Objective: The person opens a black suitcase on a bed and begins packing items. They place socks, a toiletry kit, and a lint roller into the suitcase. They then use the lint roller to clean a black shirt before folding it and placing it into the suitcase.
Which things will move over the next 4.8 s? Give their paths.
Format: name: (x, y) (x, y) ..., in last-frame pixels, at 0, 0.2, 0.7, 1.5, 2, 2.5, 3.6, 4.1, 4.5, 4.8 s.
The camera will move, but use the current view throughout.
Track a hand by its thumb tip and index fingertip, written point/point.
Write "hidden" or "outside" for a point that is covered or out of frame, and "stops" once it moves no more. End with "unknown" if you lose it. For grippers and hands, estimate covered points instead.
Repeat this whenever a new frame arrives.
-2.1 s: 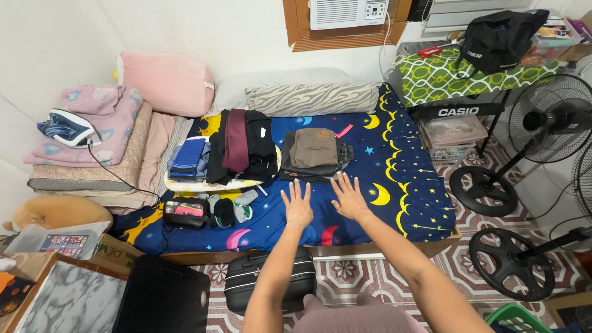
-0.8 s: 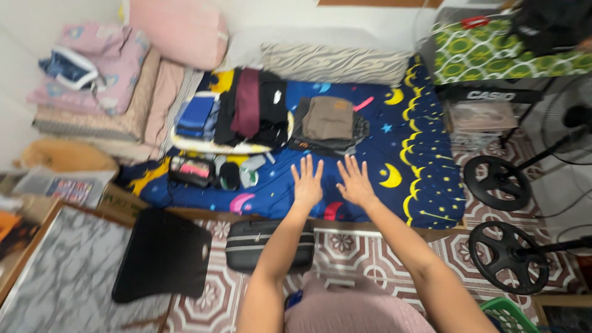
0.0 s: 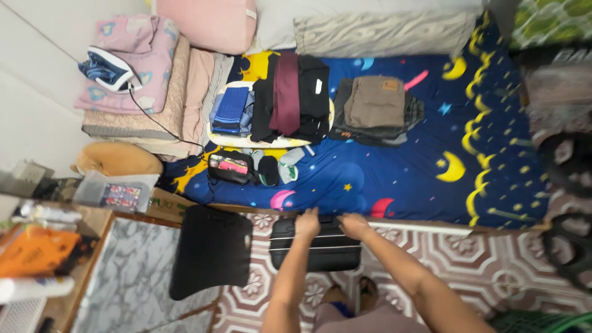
black hard-shell suitcase: (315, 243) (314, 233) (312, 250) (409, 245) (485, 209) (456, 209) (454, 218) (446, 217) (462, 201) (472, 205)
left hand: (315, 219)/(316, 204) (312, 216)/(314, 202) (311, 240)/(312, 234) (433, 203)/(434, 200) (509, 150)/(506, 150) (476, 128)/(480, 120) (424, 167)/(410, 150) (432, 153)/(410, 146) (446, 154)/(438, 138) (436, 156)/(427, 140)
right hand: (338, 227)/(336, 217) (330, 225)/(325, 213) (322, 237)/(318, 229) (441, 212)/(440, 202) (509, 193)/(539, 185) (465, 182)/(505, 194) (469, 197)/(497, 204) (515, 237)/(494, 261) (516, 192)/(548, 214) (445, 158)/(465, 152)

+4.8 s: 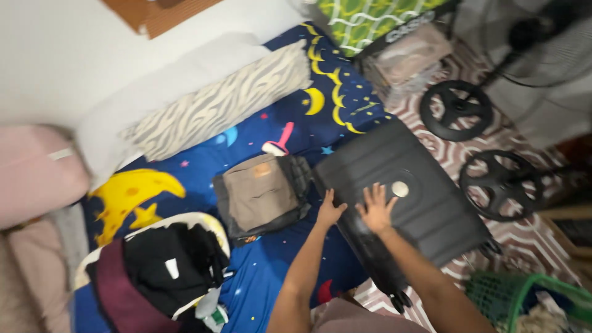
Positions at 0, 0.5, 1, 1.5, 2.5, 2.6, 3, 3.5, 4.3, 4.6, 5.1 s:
black hard-shell suitcase: (402, 203) (408, 207) (408, 207) (408, 207) (400, 219) (400, 218) (396, 213) (396, 213) (398, 214) (398, 213) (404, 204)
stack of folded brown and gray pants: (262, 196) (262, 196) (256, 191) (227, 166) (237, 160) stops
left hand: (347, 204)/(331, 186) (273, 213)/(265, 225) (254, 208)/(269, 209) (230, 188)/(242, 185) (310, 189)/(312, 182) (308, 189)/(309, 185) (309, 193)/(309, 191) (305, 181)/(304, 180) (310, 181)/(312, 179) (308, 183)/(311, 177) (318, 205)/(319, 194)
right hand: (356, 203)/(368, 184) (302, 224)/(304, 202) (281, 202)/(301, 203) (255, 175)/(266, 162) (312, 186)/(315, 168) (315, 195)/(319, 173) (317, 198)/(326, 177) (318, 198)/(327, 177) (319, 198)/(327, 177) (320, 199)/(328, 178) (329, 210)/(329, 180)

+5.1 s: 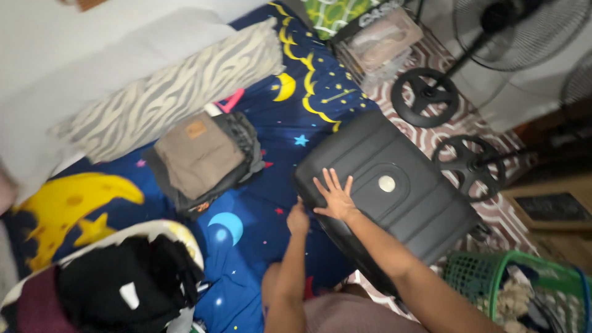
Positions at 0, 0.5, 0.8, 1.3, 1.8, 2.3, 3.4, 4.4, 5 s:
black hard-shell suitcase: (386, 199) (387, 196) (386, 188) (379, 203) (399, 189) (382, 189) (379, 190) (377, 206) (368, 196)
left hand: (300, 206)/(300, 193) (304, 207)/(303, 201) (302, 198)/(305, 198) (274, 195)/(280, 196) (310, 157)/(300, 159) (307, 158)/(300, 158) (306, 159)/(301, 163) (376, 141)/(359, 129) (461, 255)/(456, 219)
right hand: (315, 212)/(315, 178) (323, 217)/(320, 181) (323, 206)/(319, 174) (323, 219)/(315, 191) (337, 209)/(328, 191) (301, 164)/(300, 168) (347, 125)/(343, 128) (410, 151)/(400, 147) (457, 224)/(445, 215)

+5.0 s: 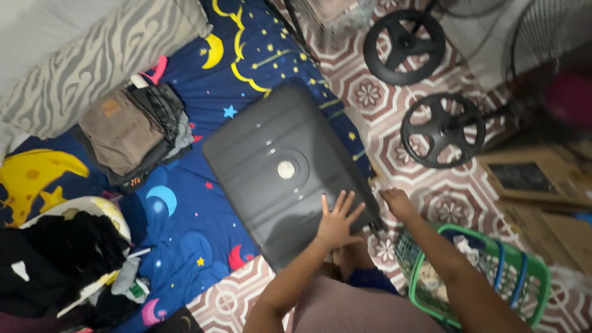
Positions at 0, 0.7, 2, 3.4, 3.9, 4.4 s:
black hard-shell suitcase: (290, 176) (294, 179) (297, 175) (277, 220) (259, 220) (280, 188)
left hand: (361, 236)/(361, 202) (361, 239)/(366, 204) (276, 231)/(248, 235) (226, 277)/(202, 256) (184, 303)/(144, 298) (201, 283)/(179, 269)
right hand: (386, 199)/(377, 190) (366, 248)/(360, 236) (269, 302)/(267, 292) (249, 278)/(245, 252) (353, 172)/(376, 154) (380, 123)/(382, 116)

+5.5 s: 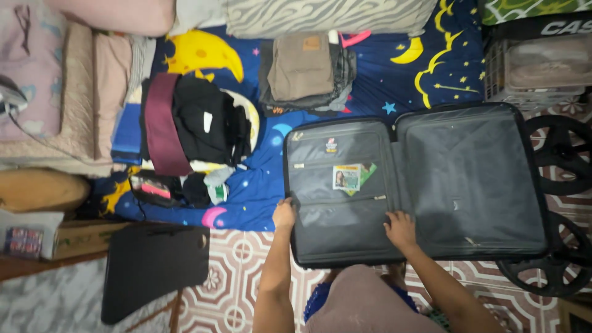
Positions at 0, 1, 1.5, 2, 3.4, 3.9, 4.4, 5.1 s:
black hard-shell suitcase: (407, 188) (398, 190) (398, 189) (402, 187) (376, 180) (400, 188) stops
left hand: (294, 205)/(290, 197) (297, 143)/(294, 144) (377, 154)/(376, 151) (396, 251)/(393, 251) (232, 234)/(224, 221) (235, 231)/(232, 219) (342, 220)/(337, 217) (340, 224)/(350, 226)
right hand: (384, 222)/(386, 209) (391, 189)/(393, 177) (389, 186)/(390, 175) (383, 196)/(379, 189) (237, 247)/(235, 234) (352, 224)/(360, 216) (335, 229)/(344, 229) (337, 235)/(336, 241)

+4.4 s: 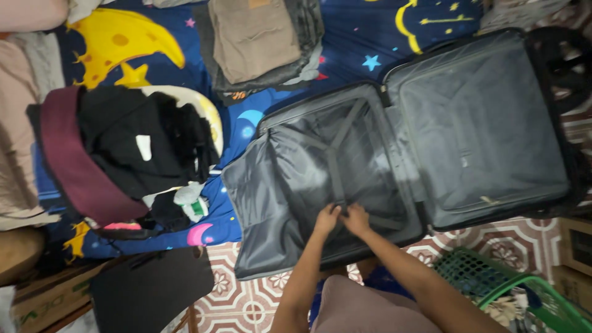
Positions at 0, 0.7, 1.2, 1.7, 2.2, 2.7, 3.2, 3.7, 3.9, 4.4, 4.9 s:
black hard-shell suitcase: (407, 157) (407, 157) (407, 157) (407, 157) (407, 157) (407, 157) (407, 157) (393, 157) (393, 156) (392, 163) (389, 151)
left hand: (342, 202)/(335, 198) (343, 216)/(354, 214) (342, 199)/(347, 199) (342, 194)/(346, 194) (331, 192)/(337, 191) (302, 81)/(304, 75) (294, 174)/(276, 163) (275, 219)/(269, 215) (271, 213)/(264, 208) (273, 212)/(251, 200) (355, 206)/(348, 191)
right hand: (336, 214)/(346, 210) (341, 226)/(341, 230) (342, 221)/(343, 221) (348, 210)/(337, 216) (341, 207)/(331, 212) (350, 246)/(349, 255) (362, 243)/(356, 242) (389, 204)/(403, 182) (389, 207)/(403, 183) (414, 209)/(421, 195) (466, 196)/(465, 193)

